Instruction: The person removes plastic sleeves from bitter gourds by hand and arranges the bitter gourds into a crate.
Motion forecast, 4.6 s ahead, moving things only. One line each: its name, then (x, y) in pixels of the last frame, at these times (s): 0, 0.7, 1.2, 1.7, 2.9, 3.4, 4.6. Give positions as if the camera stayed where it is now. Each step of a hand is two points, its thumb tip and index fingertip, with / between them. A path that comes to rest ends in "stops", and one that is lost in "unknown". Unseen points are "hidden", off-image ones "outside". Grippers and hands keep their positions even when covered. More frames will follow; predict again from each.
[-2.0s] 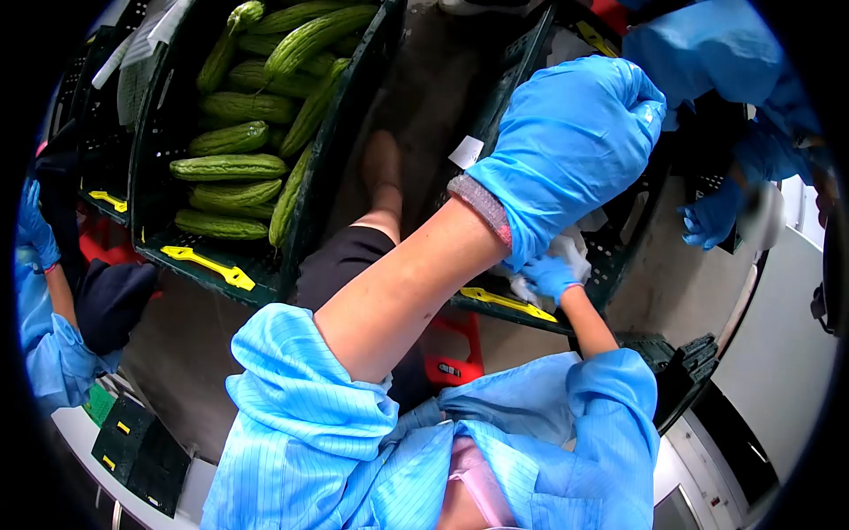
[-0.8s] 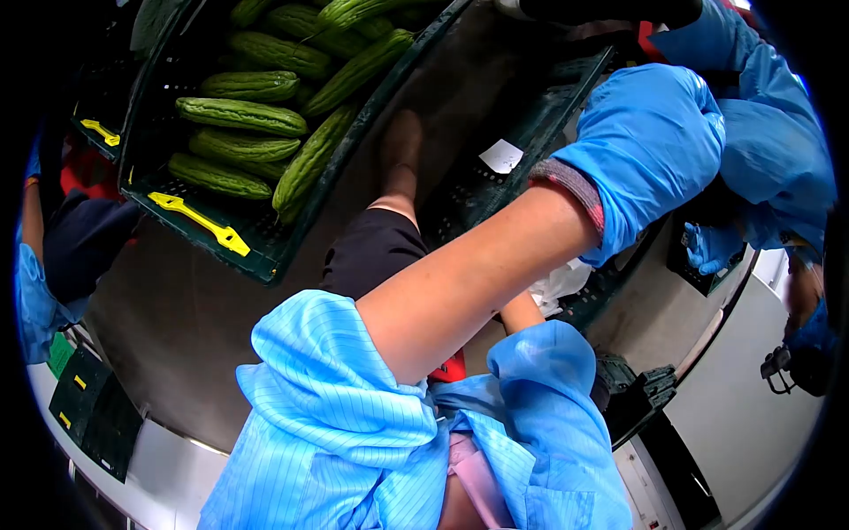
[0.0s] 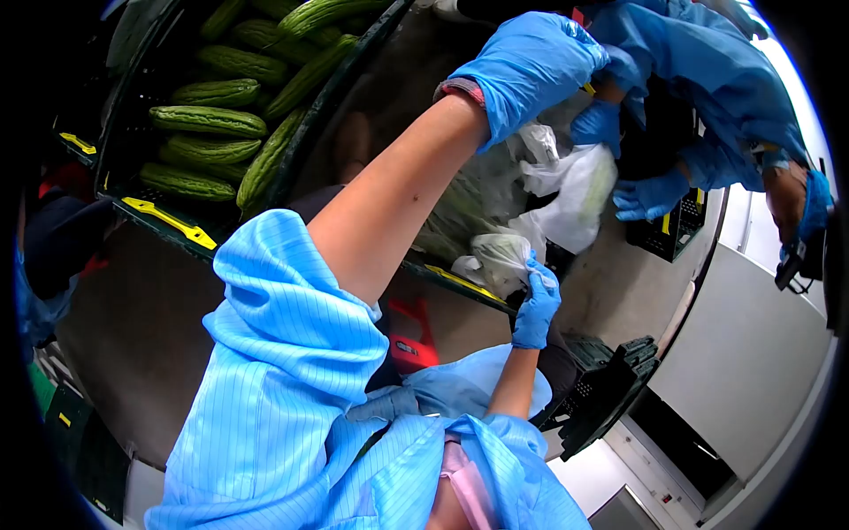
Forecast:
green bitter gourd: (501, 250) (574, 299) (597, 229) (579, 218) (578, 205) (576, 206) (588, 214)
translucent white plastic sleeve: (504, 254) (592, 314) (629, 196) (590, 208) (587, 186) (583, 189) (597, 208)
left hand: (584, 61)/(586, 56) (547, 309)/(601, 263) (640, 214)/(631, 203) (613, 165)/(605, 170) (597, 134)/(601, 147) (591, 130)/(597, 145) (587, 125)/(614, 151)
right hand: (533, 273)/(531, 265) (631, 355)/(635, 335) (594, 332)/(626, 307) (561, 310)/(575, 299) (559, 301)/(539, 268) (542, 304)/(541, 290) (459, 370)/(464, 348)

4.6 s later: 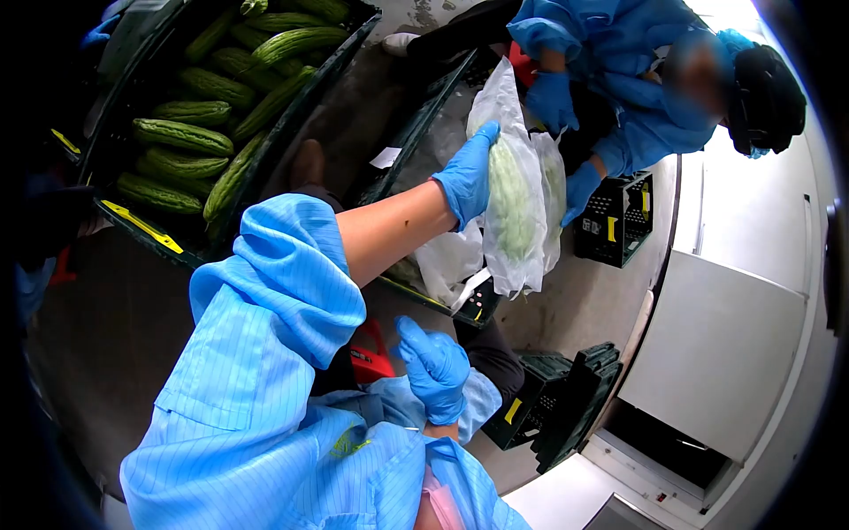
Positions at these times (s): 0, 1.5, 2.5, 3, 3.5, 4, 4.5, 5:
green bitter gourd: (509, 199) (535, 240) (544, 418) (556, 385) (556, 353) (541, 318) (547, 322) (539, 315)
translucent white plastic sleeve: (509, 183) (536, 197) (544, 178) (507, 207) (462, 247) stops
left hand: (500, 123)/(528, 144) (524, 139)/(549, 158) (544, 170)/(540, 169) (500, 254)/(502, 249) (540, 378)/(556, 346) (567, 279)/(569, 318) (566, 278)/(571, 314) (552, 265)/(564, 290)
right hand: (405, 348)/(407, 324) (537, 337)/(525, 336) (599, 431)/(588, 432) (607, 431)/(597, 424) (615, 365)/(604, 366) (538, 366)/(515, 349) (509, 369)/(492, 348) (497, 358)/(500, 357)

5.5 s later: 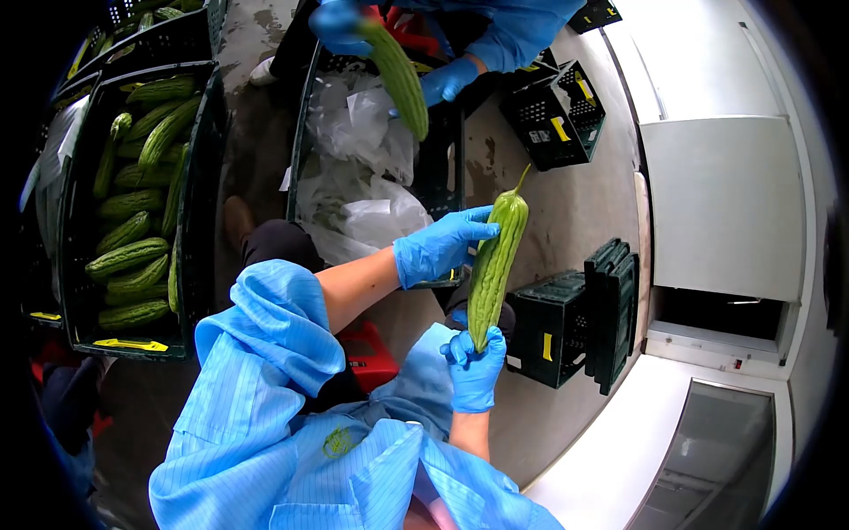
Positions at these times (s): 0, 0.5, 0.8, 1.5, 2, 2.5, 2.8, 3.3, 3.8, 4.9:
green bitter gourd: (494, 268) (484, 267) (476, 268) (474, 271) (458, 273) (491, 281) (481, 274) (476, 288) (403, 286) (317, 323)
left hand: (498, 228)/(509, 218) (491, 221)/(496, 222) (484, 221)/(485, 224) (472, 187)/(489, 222) (474, 197)/(487, 231) (495, 211)/(510, 232) (496, 219)/(496, 233) (479, 211)/(477, 244) (382, 249)/(396, 237) (267, 300)/(279, 274)
right hand: (495, 329)/(472, 335) (478, 329)/(453, 318) (465, 328)/(441, 317) (478, 330)/(431, 325) (452, 320)/(445, 307) (510, 331)/(455, 308) (500, 319)/(463, 306) (495, 326)/(446, 310) (436, 312)/(382, 320) (354, 346)/(342, 353)

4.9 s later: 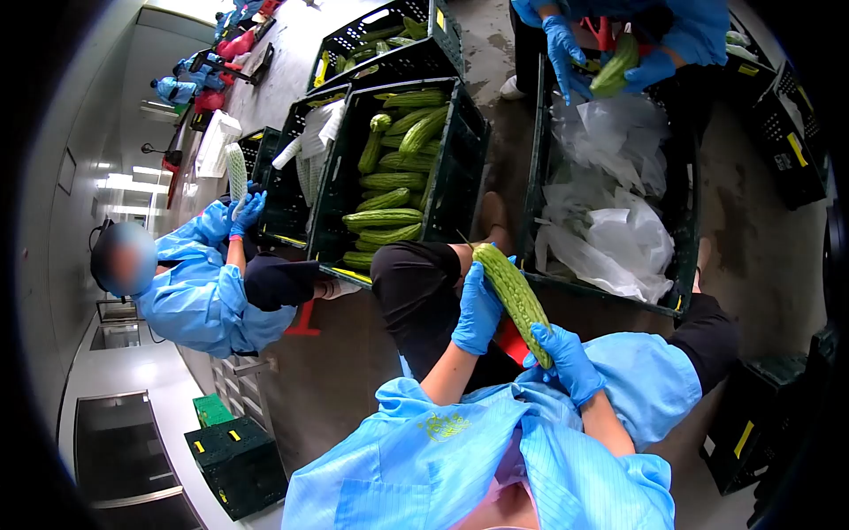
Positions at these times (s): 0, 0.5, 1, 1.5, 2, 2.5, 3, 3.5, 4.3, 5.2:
green bitter gourd: (515, 297) (503, 296) (511, 291) (510, 299) (508, 298) (506, 297) (340, 272) (352, 257) (365, 266) (362, 273)
left hand: (477, 263)/(498, 248) (468, 261)/(492, 245) (490, 265)/(507, 255) (486, 259)/(506, 261) (486, 259)/(505, 262) (488, 259)/(506, 260) (335, 229)/(374, 195) (330, 233)/(339, 235) (367, 253)/(358, 245) (398, 272)/(403, 264)
right hand: (536, 326)/(528, 333) (516, 335)/(518, 329) (515, 339)/(542, 302) (588, 288)/(596, 262) (656, 265)/(655, 243) (567, 262)/(569, 260) (567, 264)/(575, 263) (565, 266)/(571, 266) stops

